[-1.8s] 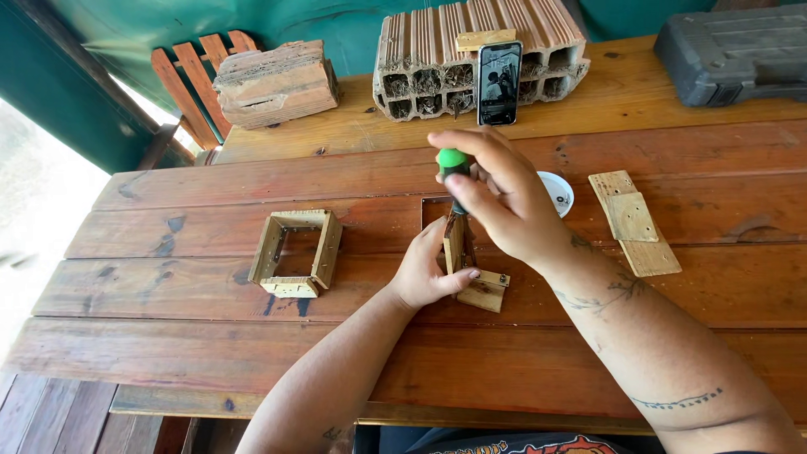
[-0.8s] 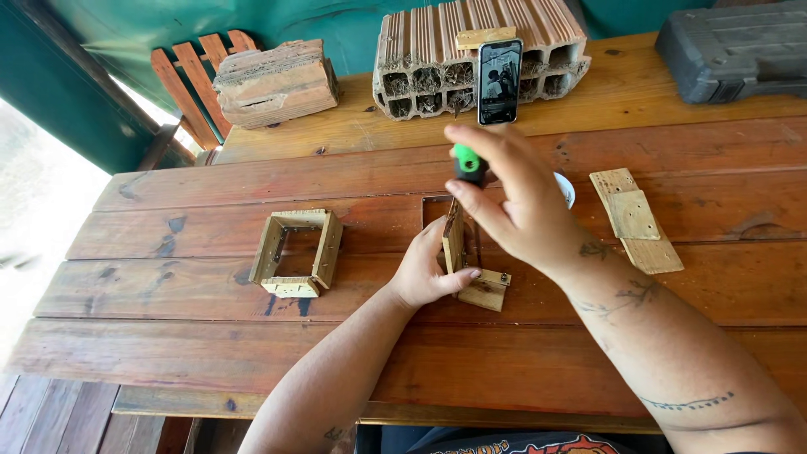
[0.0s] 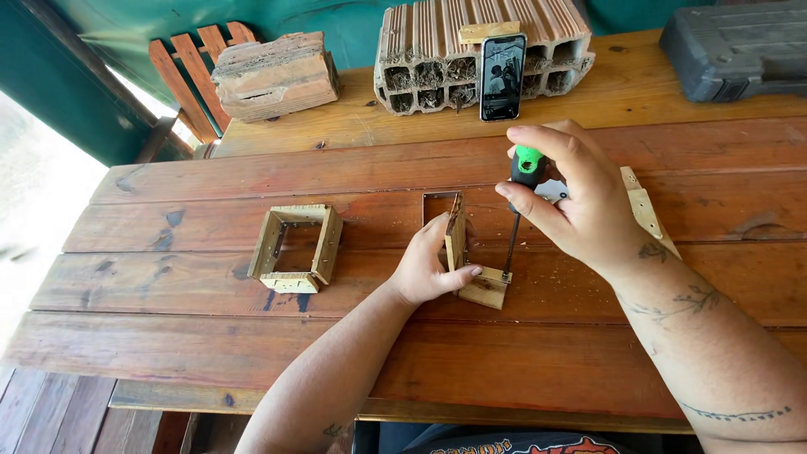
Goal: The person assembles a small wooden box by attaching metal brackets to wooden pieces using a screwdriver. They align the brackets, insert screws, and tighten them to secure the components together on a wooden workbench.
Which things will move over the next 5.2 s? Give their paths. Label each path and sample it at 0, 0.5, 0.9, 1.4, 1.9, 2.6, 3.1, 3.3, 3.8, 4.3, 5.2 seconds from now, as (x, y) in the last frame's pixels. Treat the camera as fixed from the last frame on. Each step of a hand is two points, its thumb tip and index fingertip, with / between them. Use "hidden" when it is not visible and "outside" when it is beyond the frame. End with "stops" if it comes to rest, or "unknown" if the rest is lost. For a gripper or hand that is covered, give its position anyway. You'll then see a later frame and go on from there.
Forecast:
green and black screwdriver: (522, 187) (539, 204) (562, 208) (561, 213) (537, 213) (519, 203) (507, 230) stops
right hand: (494, 182)/(505, 122) (540, 177)/(528, 153) (571, 157)/(549, 140) (572, 161)/(550, 147) (561, 155)/(531, 127) (610, 197)/(606, 184) (480, 276)/(488, 263) (485, 276)/(487, 266) (498, 254)/(492, 248) (520, 239)/(526, 237) (513, 275)/(509, 271)

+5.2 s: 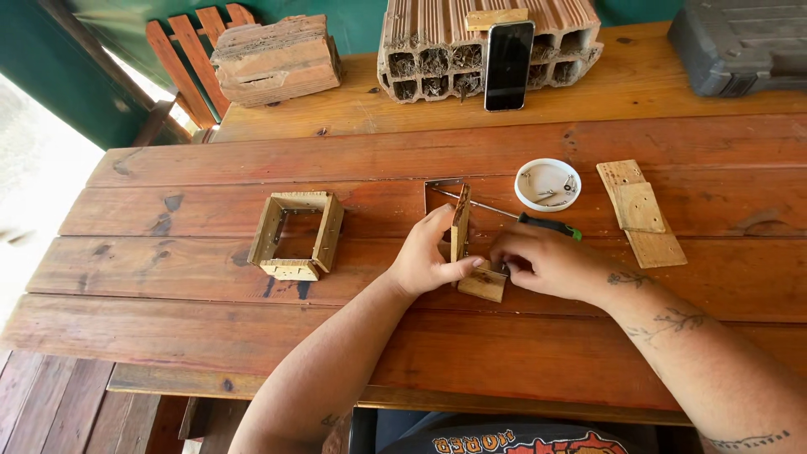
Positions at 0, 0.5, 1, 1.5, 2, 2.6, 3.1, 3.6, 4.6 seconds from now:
green and black screwdriver: (526, 219) (526, 219) (526, 219) (526, 219) (526, 219) (524, 223) (502, 235) (461, 257) (465, 255)
long wooden plank with metal bracket: (460, 224) (460, 222) (411, 205) (420, 209) (467, 230) (447, 216) (397, 181) (385, 175) (389, 177)
small square wooden piece: (483, 284) (483, 284) (483, 284) (610, 175) (675, 167) (669, 178) stops
left hand: (487, 260)/(473, 231) (485, 258)/(475, 228) (434, 218)/(431, 205) (413, 216)/(447, 198) (481, 260)/(487, 216) (453, 231)/(456, 205) (368, 172)/(421, 166) (368, 177)/(392, 180) (376, 177)/(405, 176)
right hand: (514, 267)/(511, 262) (521, 247)/(518, 241) (516, 248)/(514, 232) (597, 202)/(620, 172) (656, 169)/(690, 170) (556, 243)/(559, 225) (545, 246)/(552, 219) (532, 246)/(530, 229) (528, 252)/(524, 232)

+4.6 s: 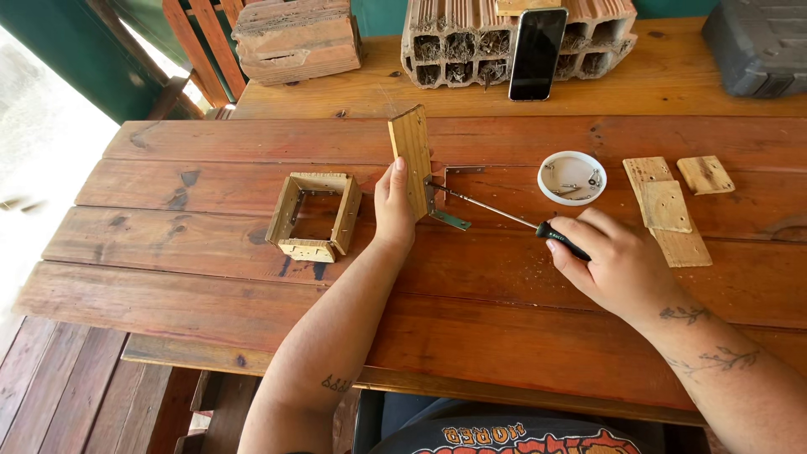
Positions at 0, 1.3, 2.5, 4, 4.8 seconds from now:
green and black screwdriver: (543, 230) (585, 228) (577, 231) stops
long wooden plank with metal bracket: (412, 161) (429, 168) (438, 168) stops
left hand: (399, 161)/(428, 161) (407, 162)/(441, 177) (420, 165)/(443, 184) (420, 163)/(440, 183) (423, 166)/(445, 178)
right hand: (552, 244)/(550, 224) (561, 244)/(566, 214) (566, 247)/(563, 226) (571, 243)/(569, 229) (569, 244)/(566, 223)

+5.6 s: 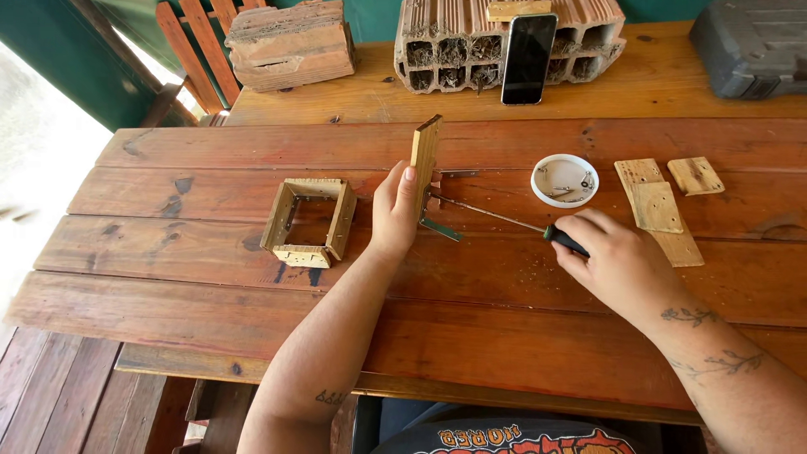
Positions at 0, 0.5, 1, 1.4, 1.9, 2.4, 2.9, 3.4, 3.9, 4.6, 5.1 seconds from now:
green and black screwdriver: (551, 233) (549, 234) (544, 238) (543, 238) (544, 244) (537, 248) (541, 241) (546, 234) (536, 244) stops
long wooden plank with metal bracket: (425, 166) (418, 166) (408, 164) (413, 163) (423, 165) (424, 163) (424, 165) (415, 164) (406, 165) (406, 166) (411, 161)
left hand: (410, 168)/(436, 177) (400, 168)/(406, 189) (389, 166)/(405, 184) (394, 168)/(395, 193) (410, 180)/(404, 197) (410, 175)/(412, 190) (405, 173)/(411, 190) (401, 172)/(409, 188) (392, 172)/(409, 176) (383, 177)/(411, 182) (394, 175)/(392, 194)
right hand: (556, 248)/(557, 230) (558, 245)/(559, 230) (550, 254)/(551, 232) (553, 252)/(547, 232) (557, 248)/(536, 263) (555, 256)/(553, 253) (550, 259)/(546, 246) (549, 256)/(554, 239) (539, 255)/(545, 240) (544, 254)/(537, 231) (537, 254)/(549, 248)

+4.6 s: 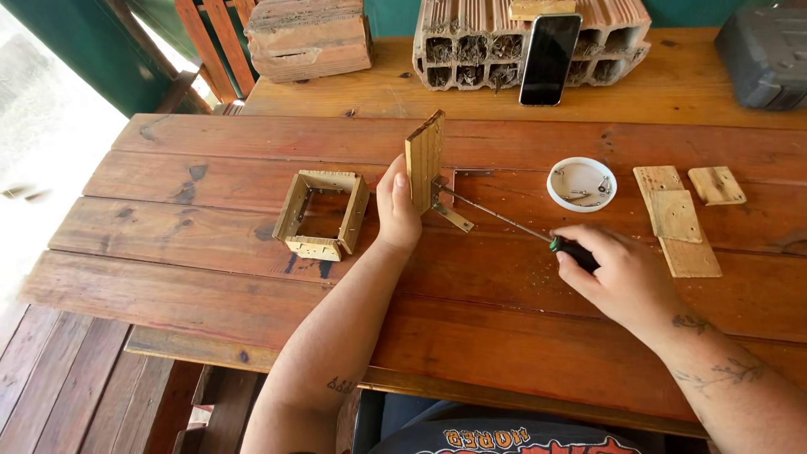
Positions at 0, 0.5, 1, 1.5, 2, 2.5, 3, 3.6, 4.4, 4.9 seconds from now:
green and black screwdriver: (557, 243) (555, 246) (557, 244) (560, 242) (560, 246) (557, 250) (553, 248) (555, 249) (555, 246) (543, 260)
left hand: (403, 171)/(429, 177) (414, 170)/(410, 190) (410, 167)/(407, 190) (421, 166)/(411, 190) (400, 159)/(422, 171) (395, 159)/(424, 157) (395, 160)/(431, 162) (422, 168)/(442, 179) (418, 167)/(421, 193) (422, 175)/(429, 192)
right hand: (562, 257)/(555, 234) (554, 257)/(567, 251) (557, 256)/(560, 233) (558, 257)/(559, 231) (565, 260)/(551, 227) (567, 257)/(541, 241) (565, 256)/(539, 241) (561, 255)/(539, 240) (551, 260)/(558, 248) (546, 268)/(540, 273)

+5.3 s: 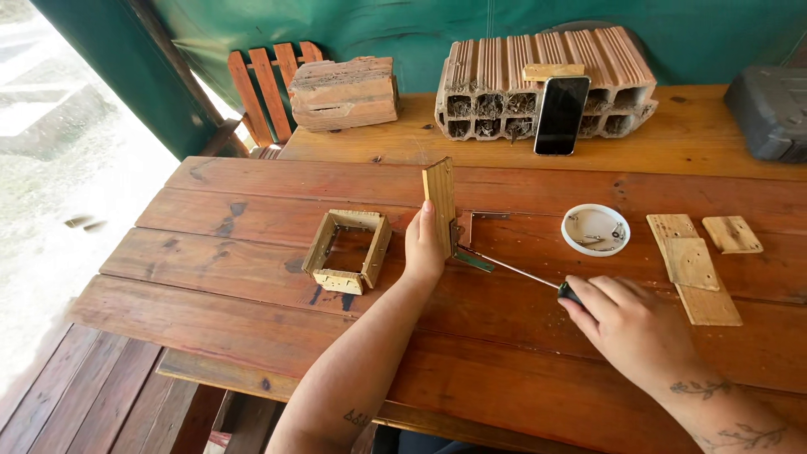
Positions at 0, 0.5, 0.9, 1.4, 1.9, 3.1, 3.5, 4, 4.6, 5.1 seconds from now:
right hand: (566, 300)/(571, 283) (560, 304)/(565, 297) (571, 298)/(567, 282) (565, 299)/(562, 274) (564, 302)/(544, 315) (574, 290)/(569, 270) (572, 295)/(567, 282) (571, 294)/(562, 302) (566, 308)/(547, 303) (560, 308)/(541, 287)

